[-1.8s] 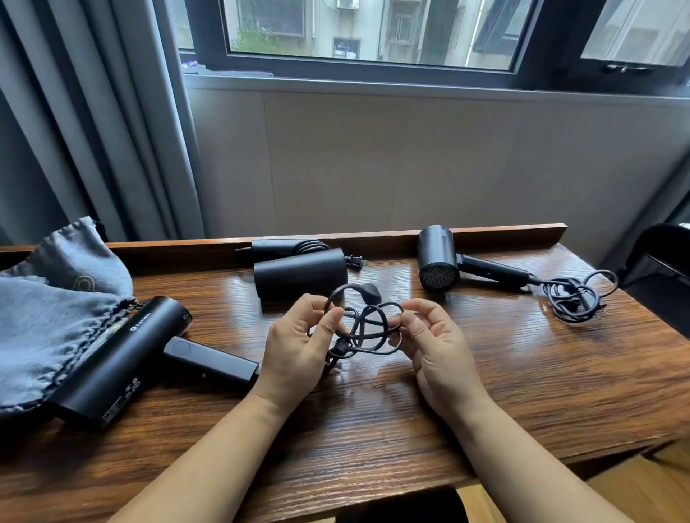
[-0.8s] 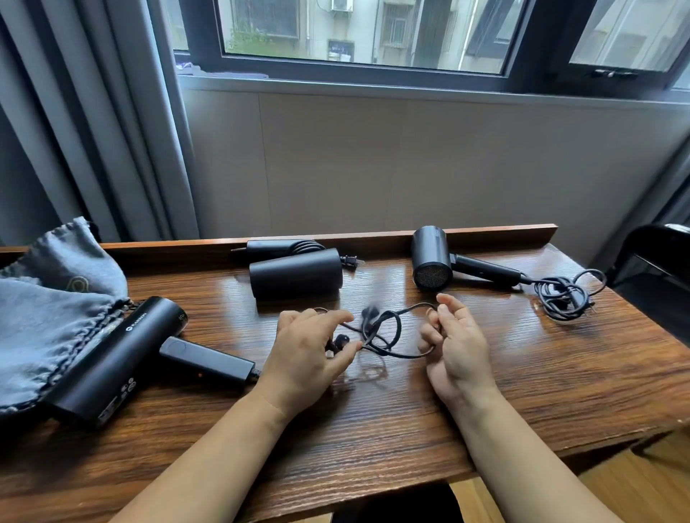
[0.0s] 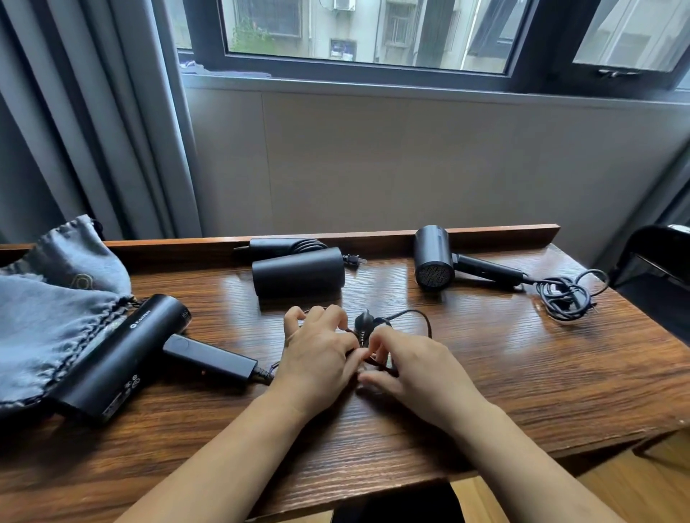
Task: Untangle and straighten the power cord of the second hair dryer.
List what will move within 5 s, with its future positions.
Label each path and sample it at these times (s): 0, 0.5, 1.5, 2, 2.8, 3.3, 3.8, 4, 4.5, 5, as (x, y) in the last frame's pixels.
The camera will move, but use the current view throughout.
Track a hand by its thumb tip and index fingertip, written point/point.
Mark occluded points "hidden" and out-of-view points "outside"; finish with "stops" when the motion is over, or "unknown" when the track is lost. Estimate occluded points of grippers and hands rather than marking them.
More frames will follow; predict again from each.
black power cord with plug: (375, 327) (375, 338) (373, 335) (367, 330) (380, 342) (373, 338) (368, 337) (382, 339) (378, 326) (370, 340)
left hand: (367, 346)/(351, 356) (365, 348)/(358, 349) (359, 339)/(340, 353) (349, 331)/(337, 343) (365, 345)/(362, 350) (357, 333)/(353, 339) (357, 337)/(353, 344) (362, 339)/(355, 345) (356, 334)/(347, 338) (353, 324)/(363, 314)
right hand: (360, 369)/(374, 351) (387, 342)/(385, 350) (428, 310)/(415, 299) (437, 318)/(423, 300) (411, 319)/(403, 321) (394, 330)/(395, 325) (377, 341)/(368, 333) (404, 308)/(395, 307) (454, 276)/(436, 277) (419, 288)/(409, 312)

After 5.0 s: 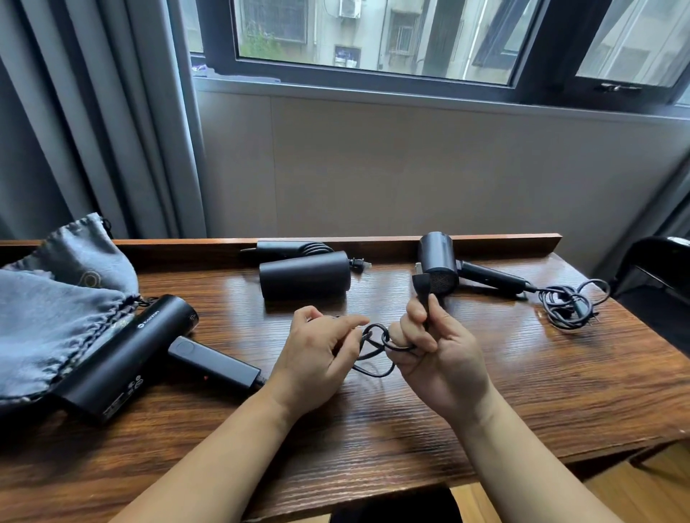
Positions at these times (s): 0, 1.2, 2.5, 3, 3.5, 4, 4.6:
black power cord with plug: (377, 343) (370, 337) (370, 335) (376, 345) (365, 345) (363, 342) (354, 348)
left hand: (361, 327)/(370, 318) (351, 319)/(353, 313) (351, 337)/(348, 332) (362, 349)/(349, 348) (362, 328)/(332, 321) (363, 342)/(356, 344) (364, 337)/(348, 335)
right hand: (426, 293)/(417, 316) (398, 312)/(387, 312) (380, 320)/(380, 316) (380, 316)/(385, 327) (371, 325)/(367, 335) (375, 317)/(368, 335) (384, 308)/(373, 312)

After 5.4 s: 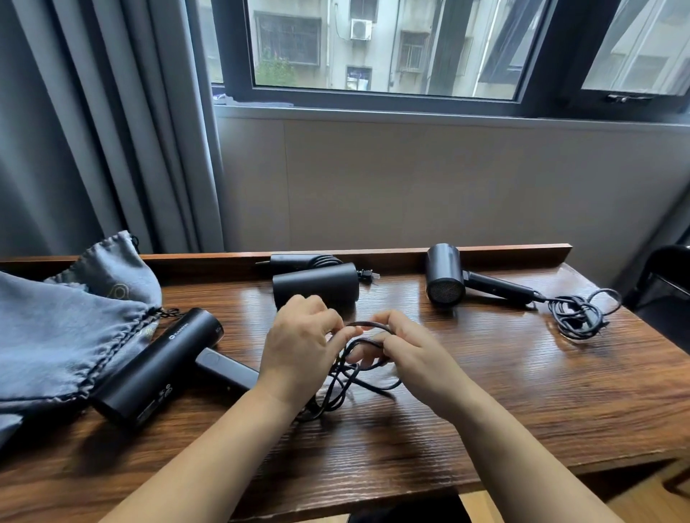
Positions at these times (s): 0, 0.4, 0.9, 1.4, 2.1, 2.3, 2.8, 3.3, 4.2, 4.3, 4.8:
black power cord with plug: (347, 369) (343, 369) (332, 365) (344, 370) (353, 369) (340, 368) (345, 378) (350, 385) (379, 349) stops
left hand: (355, 321)/(340, 333) (351, 319)/(350, 325) (272, 316)/(291, 284) (349, 332)/(344, 337) (352, 341)/(356, 344) (328, 305)/(332, 310) (308, 304)/(313, 280) (347, 327)/(341, 317) (351, 339)/(376, 305) (344, 339)/(370, 307) (356, 329)/(369, 309)
right hand: (377, 337)/(361, 332) (398, 330)/(378, 309) (380, 336)/(363, 339) (381, 336)/(361, 334) (372, 341)/(361, 344) (390, 338)/(386, 341) (404, 369)/(413, 413) (359, 353)/(362, 291) (410, 315)/(417, 316) (441, 291)/(444, 302) (442, 320)/(453, 317)

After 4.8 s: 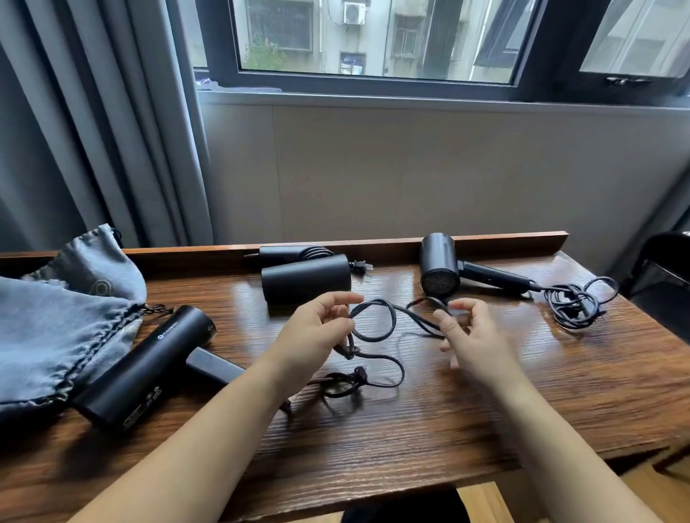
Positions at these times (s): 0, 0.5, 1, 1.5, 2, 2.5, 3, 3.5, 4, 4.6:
black power cord with plug: (369, 345) (367, 347) (373, 347) (351, 342) (351, 339) (351, 357) (360, 361) (375, 359) (376, 357) (370, 357)
left hand: (347, 323)/(360, 302) (346, 315)/(351, 314) (352, 328)/(352, 327) (329, 314)/(327, 315) (311, 301)/(310, 301) (335, 308)/(337, 311) (357, 298)/(366, 324) (372, 327)/(376, 319) (375, 334)/(370, 329) (361, 321)/(366, 325)
right hand: (436, 313)/(447, 308) (403, 341)/(403, 322) (416, 313)/(435, 311) (556, 287)/(541, 291) (544, 269)/(548, 269) (375, 331)/(376, 327) (368, 332)/(360, 325) (365, 324)/(363, 314) (460, 254)/(437, 249) (358, 308)/(376, 353)

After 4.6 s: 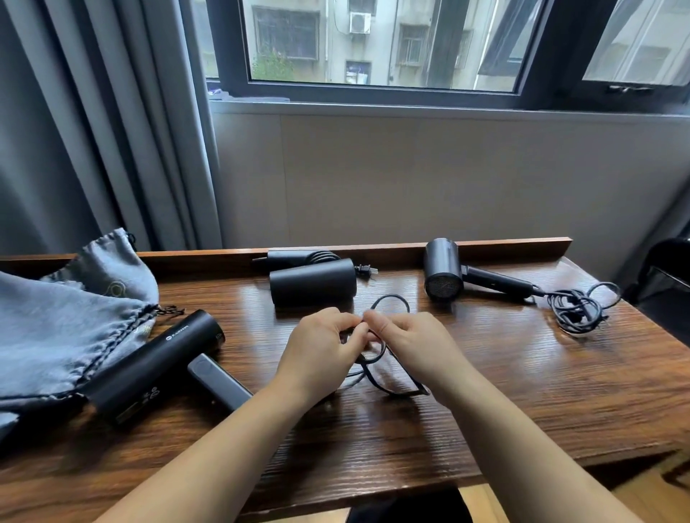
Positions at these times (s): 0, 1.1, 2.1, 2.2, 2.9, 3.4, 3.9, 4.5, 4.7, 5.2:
black power cord with plug: (375, 358) (378, 339) (383, 339) (382, 340) (357, 348) (372, 346) (370, 339) (369, 340) (365, 341) (355, 349)
left hand: (366, 323)/(371, 327) (367, 325)/(368, 323) (374, 331)/(370, 347) (372, 335)/(370, 342) (339, 310)/(348, 287) (370, 336)/(370, 308) (346, 311)/(349, 302) (339, 323)/(343, 319) (333, 325)/(331, 318) (354, 328)/(346, 315)
right hand: (364, 309)/(381, 354) (451, 255)/(444, 258) (418, 260)/(413, 265) (436, 257)/(427, 260) (411, 318)/(414, 271) (398, 294)/(387, 306) (409, 298)/(398, 316) (408, 316)/(388, 305) (399, 311)/(390, 322) (383, 323)/(359, 309)

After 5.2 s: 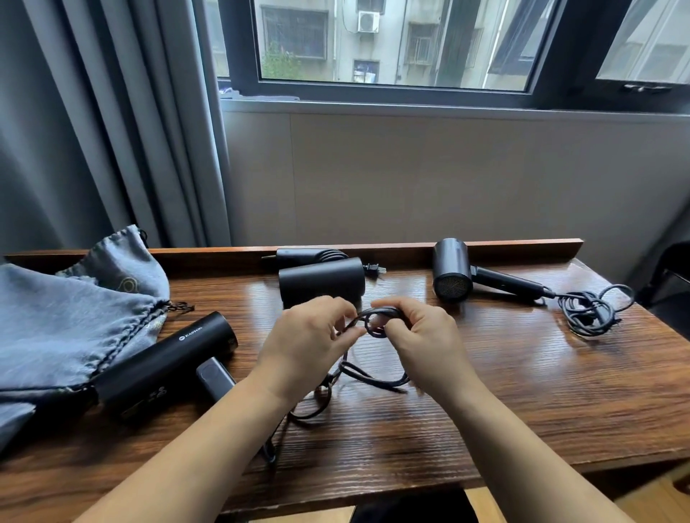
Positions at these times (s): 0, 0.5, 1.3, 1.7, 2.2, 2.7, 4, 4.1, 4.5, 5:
black power cord with plug: (364, 347) (363, 339) (366, 328) (357, 319) (363, 326) (355, 335) (363, 326) (361, 327) (356, 335) (365, 340)
left hand: (363, 327)/(356, 314) (323, 311)/(328, 296) (346, 297)/(351, 326) (312, 294)/(327, 295) (326, 319)/(348, 297) (324, 285)/(332, 280) (351, 319)/(364, 324) (344, 307)/(355, 326) (226, 272)/(244, 277) (359, 308)/(358, 277)
right hand: (392, 322)/(369, 308) (415, 306)/(410, 315) (403, 314)/(388, 313) (397, 328)/(392, 318) (400, 311)/(403, 314) (439, 298)/(427, 296) (410, 314)/(406, 316) (420, 305)/(413, 312) (445, 302)/(440, 315) (410, 311)/(400, 311)

